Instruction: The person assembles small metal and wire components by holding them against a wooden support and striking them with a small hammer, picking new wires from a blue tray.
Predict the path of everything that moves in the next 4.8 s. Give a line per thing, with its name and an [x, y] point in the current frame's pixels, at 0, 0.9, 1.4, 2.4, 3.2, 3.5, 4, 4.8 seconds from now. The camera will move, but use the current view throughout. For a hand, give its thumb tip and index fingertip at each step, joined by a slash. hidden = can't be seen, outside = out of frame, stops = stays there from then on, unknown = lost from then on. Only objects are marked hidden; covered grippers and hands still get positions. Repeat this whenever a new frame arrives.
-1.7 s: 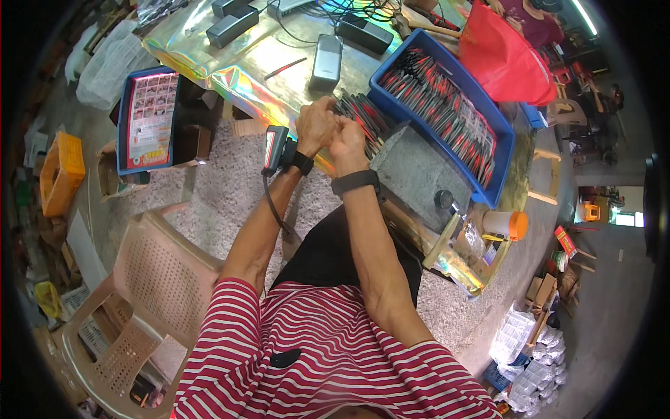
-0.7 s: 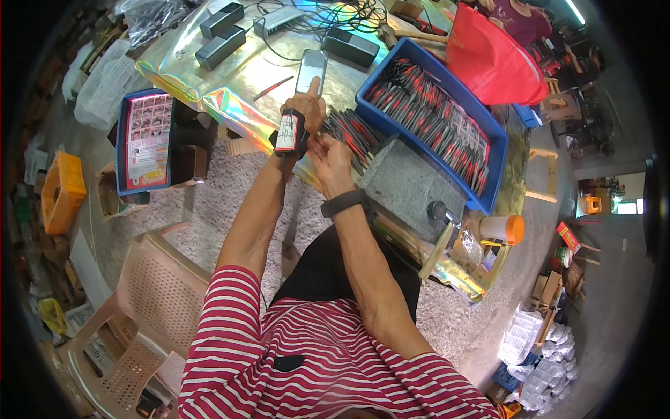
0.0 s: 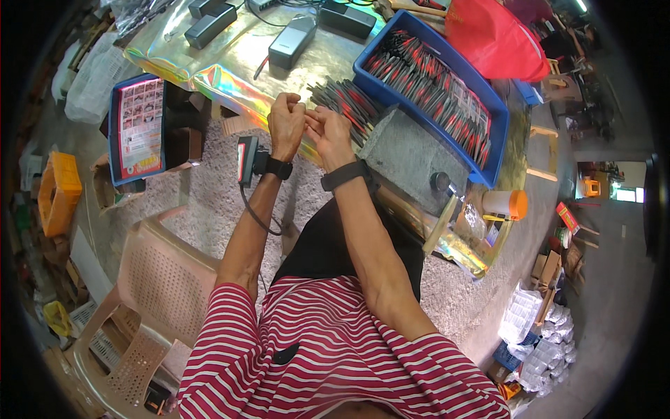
left hand: [301, 103]/[299, 98] [323, 140]/[328, 137] [335, 141]/[327, 136] [336, 119]/[334, 125] [338, 119]/[336, 120] [335, 121]/[334, 124] [325, 116]/[321, 109] [376, 167]/[375, 154]
right hand: [322, 111]/[317, 107] [315, 111]/[312, 103] [292, 143]/[283, 135] [375, 260]/[363, 255] [403, 256]/[392, 251] [407, 255]/[397, 250] [469, 241]/[463, 234] [458, 209]/[456, 206]

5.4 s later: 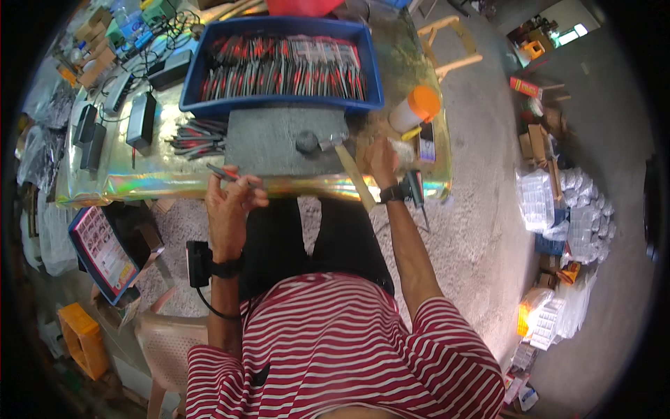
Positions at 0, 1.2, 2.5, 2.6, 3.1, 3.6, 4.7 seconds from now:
red and gray metal tweezers: [232, 177] [260, 176] [277, 142] [276, 143] [280, 150] [284, 153] [275, 141]
left hand: [242, 179]/[236, 168] [272, 180]/[267, 175] [295, 149]/[296, 143] [292, 145]/[293, 141] [286, 147]/[295, 142] [285, 152]/[296, 146] [292, 146]/[295, 144]
right hand: [376, 140]/[373, 146] [369, 143]/[371, 142] [382, 140]/[380, 142] [383, 137]/[380, 140] [331, 142]/[328, 144] [322, 150]/[321, 151] [311, 157]/[307, 159]

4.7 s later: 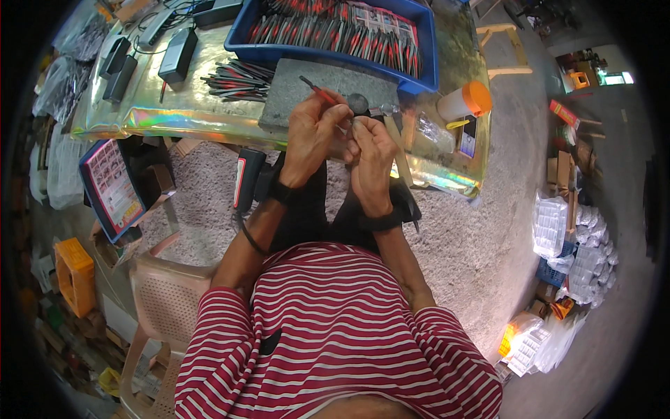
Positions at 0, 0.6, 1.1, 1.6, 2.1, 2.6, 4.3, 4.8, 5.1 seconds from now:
small wooden-handled hammer: [397, 141] [397, 141] [395, 140] [391, 136] [427, 115] [480, 91] [383, 143] stops
red and gray metal tweezers: [327, 96] [347, 82] [350, 83] [360, 87] [369, 94] [370, 94] hidden hidden hidden
left hand: [344, 105]/[346, 104] [355, 95]/[355, 95] [355, 93]/[356, 95] [358, 95]/[358, 95] [360, 102]/[365, 98] [363, 103]/[366, 99] [383, 44]/[370, 40] [384, 56]/[378, 50] [344, 50]/[345, 44]
right hand: [360, 121]/[354, 123] [398, 139]/[396, 130] [390, 154]/[392, 160] [387, 148]/[382, 156] [427, 130]/[421, 130] [479, 122]/[471, 120] [405, 145]/[401, 156] [417, 126]/[418, 124] [408, 119]/[412, 119]

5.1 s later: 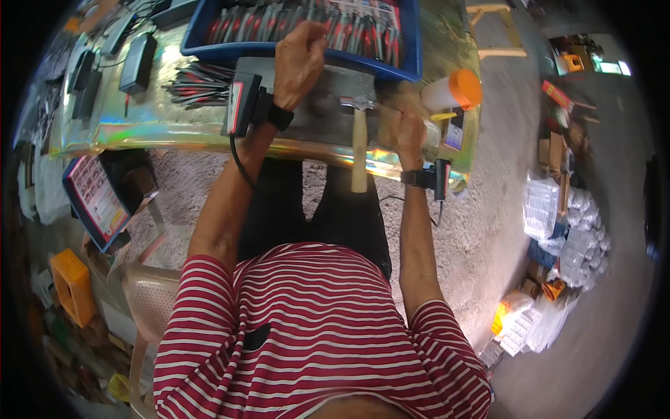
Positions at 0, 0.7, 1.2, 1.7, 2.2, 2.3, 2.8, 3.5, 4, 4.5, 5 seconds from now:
red and gray metal tweezers: hidden hidden hidden hidden hidden hidden hidden [206, 90] [207, 105] [240, 116] [287, 120]
left hand: [321, 40]/[323, 32] [210, 107]/[209, 100] [225, 94]/[223, 90] [232, 87]/[219, 96] [223, 96]/[220, 91] [221, 97]/[223, 95] [222, 99]/[214, 98] [221, 93]/[200, 85] [223, 103]/[204, 101] [253, 114]/[257, 113] [295, 121]/[305, 119]
right hand: [396, 110]/[400, 109] [407, 108]/[413, 109] [411, 112]/[411, 119] [402, 111]/[400, 115] [401, 114]/[402, 112] [402, 113]/[403, 109] [374, 117]/[373, 112] [339, 134]/[338, 129] [327, 135]/[323, 129] [302, 140]/[293, 130] [331, 145]/[330, 134]

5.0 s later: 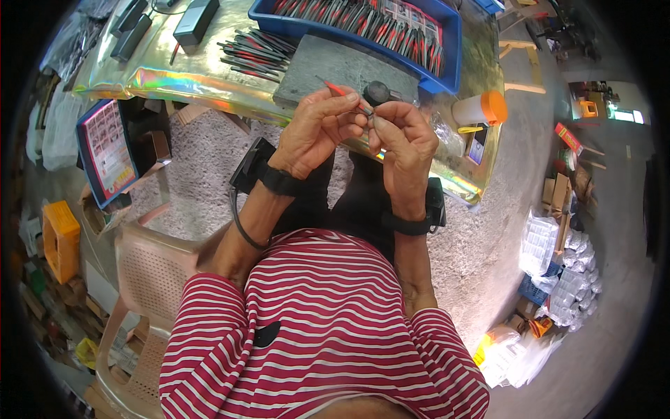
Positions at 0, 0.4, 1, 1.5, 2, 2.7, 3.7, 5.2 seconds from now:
small wooden-handled hammer: [389, 97] [389, 97] [389, 97] [389, 97] [402, 133] [402, 133] [459, 112] [406, 123]
red and gray metal tweezers: [341, 93] [341, 86] [362, 83] [378, 71] [377, 71] [375, 71] [395, 85] [390, 81]
left hand: [350, 95]/[358, 95] [360, 98]/[362, 92] [375, 101]/[376, 97] [381, 81]/[381, 80] [382, 81]/[382, 80] [380, 83]/[380, 83] [385, 93]/[388, 88] [384, 90]/[387, 84]
right hand: [381, 120]/[380, 112] [379, 122]/[382, 116] [381, 119]/[383, 113] [403, 127]/[405, 119] [392, 142]/[400, 154] [392, 139]/[385, 146] [451, 135]/[458, 130] [407, 127]/[392, 140]

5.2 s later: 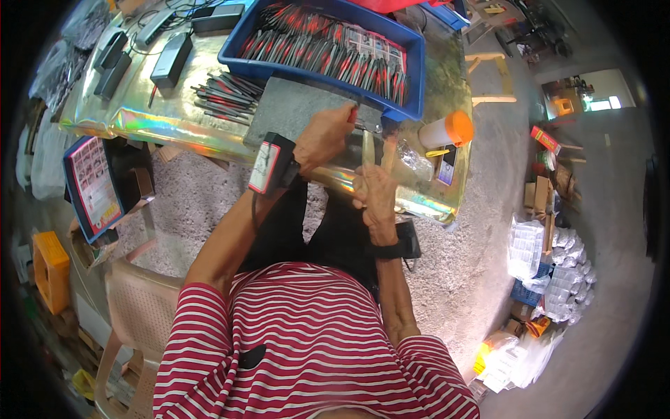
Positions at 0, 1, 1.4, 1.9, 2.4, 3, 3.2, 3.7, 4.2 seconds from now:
small wooden-handled hammer: [368, 157] [352, 166] stops
red and gray metal tweezers: hidden hidden hidden hidden hidden [215, 124] [211, 124] [292, 131] [312, 140]
left hand: [348, 125]/[350, 118] [353, 69]/[348, 59] [353, 60]/[354, 52] [215, 126]/[215, 117] [240, 118]/[235, 117] [226, 123]/[204, 122] [216, 125]/[216, 120] [302, 131]/[309, 126] [317, 142]/[324, 137]
right hand: [371, 159]/[359, 172] [402, 163]/[400, 162] [399, 159]/[399, 156] [399, 156]/[403, 156] [407, 151]/[410, 156] [403, 153]/[404, 155] [407, 154]/[408, 152] [353, 145]/[350, 143] [353, 153]/[353, 151]

